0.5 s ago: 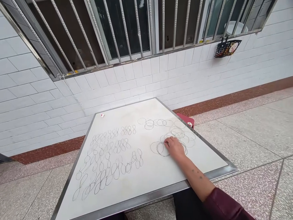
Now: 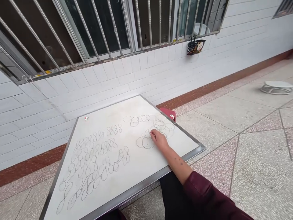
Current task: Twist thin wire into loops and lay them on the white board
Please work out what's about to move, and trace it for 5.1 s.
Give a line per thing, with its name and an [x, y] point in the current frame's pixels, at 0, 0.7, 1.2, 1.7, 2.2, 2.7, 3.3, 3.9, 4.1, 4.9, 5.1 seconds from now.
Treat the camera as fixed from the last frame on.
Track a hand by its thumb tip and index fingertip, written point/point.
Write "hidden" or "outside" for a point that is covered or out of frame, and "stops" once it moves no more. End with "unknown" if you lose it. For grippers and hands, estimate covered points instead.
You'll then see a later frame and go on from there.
thin wire loop: [152, 136] [138, 188] [128, 215] [119, 219] [122, 218] outside outside outside outside outside outside
right hand: [152, 134]/[151, 135] [143, 167]/[138, 164] [133, 197]/[128, 197] [127, 209]/[119, 207] [127, 212]/[120, 210] [128, 215]/[123, 218] outside outside [129, 211]/[125, 213] outside outside

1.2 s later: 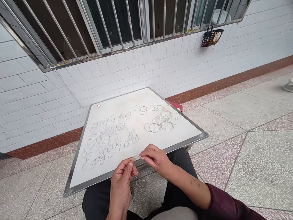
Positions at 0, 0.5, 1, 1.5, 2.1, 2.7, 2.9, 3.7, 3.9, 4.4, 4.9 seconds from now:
thin wire loop: [140, 166] [133, 168] [135, 168] [135, 171] [136, 175] [136, 172] [136, 171] [134, 177] stops
left hand: [132, 161]/[134, 160] [129, 169]/[133, 176] [131, 169]/[135, 177] [134, 170]/[136, 169] [137, 176]/[137, 167] [135, 173]/[136, 166] [134, 176]/[136, 169] [137, 179]/[136, 171] [137, 180]/[137, 171] [139, 180]/[139, 172] [138, 181]/[136, 169]
right hand: [143, 157]/[140, 157] [139, 163]/[133, 162] [139, 165]/[133, 164] [139, 167]/[136, 169] [139, 173]/[136, 175] [139, 171]/[138, 175] [140, 165]/[137, 167] [137, 178]/[135, 178] [138, 176]/[137, 179] [138, 178]/[139, 181] [138, 178]/[136, 173]

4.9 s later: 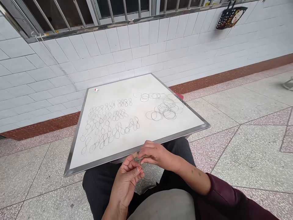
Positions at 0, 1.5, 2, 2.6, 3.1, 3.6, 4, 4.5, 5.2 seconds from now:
thin wire loop: [139, 163] [138, 155] [143, 163] [149, 173] [146, 172] [141, 162] [141, 164] stops
left hand: [141, 166]/[138, 155] [136, 159]/[127, 149] [145, 162]/[135, 149] [152, 169]/[142, 154] [149, 169]/[138, 151] [141, 162]/[130, 147] [143, 164]/[132, 148] [141, 165]/[132, 151] [142, 167]/[134, 151]
right hand: [141, 164]/[139, 159] [143, 156]/[141, 157] [145, 164]/[138, 160] [151, 172]/[147, 167] [148, 169]/[147, 167] [138, 160]/[142, 161] [138, 162]/[144, 163] stops

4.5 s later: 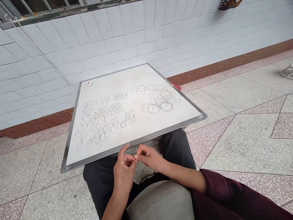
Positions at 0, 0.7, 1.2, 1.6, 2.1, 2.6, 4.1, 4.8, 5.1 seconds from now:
thin wire loop: [136, 158] [136, 160] [136, 158] [136, 157] [136, 159] [130, 158] [134, 161] stops
left hand: [136, 159]/[128, 145] [138, 161]/[129, 146] [138, 159]/[132, 146] [139, 161]/[132, 146] [141, 163]/[134, 149] [132, 159]/[124, 149] [133, 158]/[125, 147] [130, 159]/[123, 148] [129, 159]/[122, 148]
right hand: [133, 157]/[140, 158] [134, 158]/[140, 160] [134, 154]/[142, 160] [134, 154]/[138, 157] [135, 154]/[136, 159] [132, 171]/[134, 164] [136, 163]/[137, 163] [136, 163]/[137, 165] [135, 163]/[134, 164]

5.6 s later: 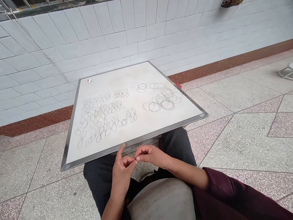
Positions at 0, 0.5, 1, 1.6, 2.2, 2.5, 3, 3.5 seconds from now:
left hand: [136, 159]/[123, 145] [138, 161]/[126, 145] [139, 157]/[128, 145] [136, 155]/[129, 145] stops

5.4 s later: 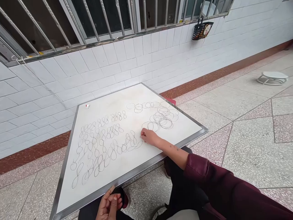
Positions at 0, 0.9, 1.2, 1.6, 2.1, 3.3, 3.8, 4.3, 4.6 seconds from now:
thin wire loop: [138, 141] [137, 149] [138, 149] [138, 147] [138, 152] [140, 159] [140, 158] [141, 163] [142, 165]
small white stick: hidden [122, 171] [126, 160] [132, 150] hidden hidden hidden hidden hidden
right hand: [142, 137]/[142, 137] [142, 144]/[141, 147] [143, 145]/[142, 147] [143, 145]/[142, 149] [142, 150]/[139, 154] [141, 160]/[141, 161] [141, 159]/[141, 159] [141, 160]/[142, 160] [142, 161]/[142, 160]

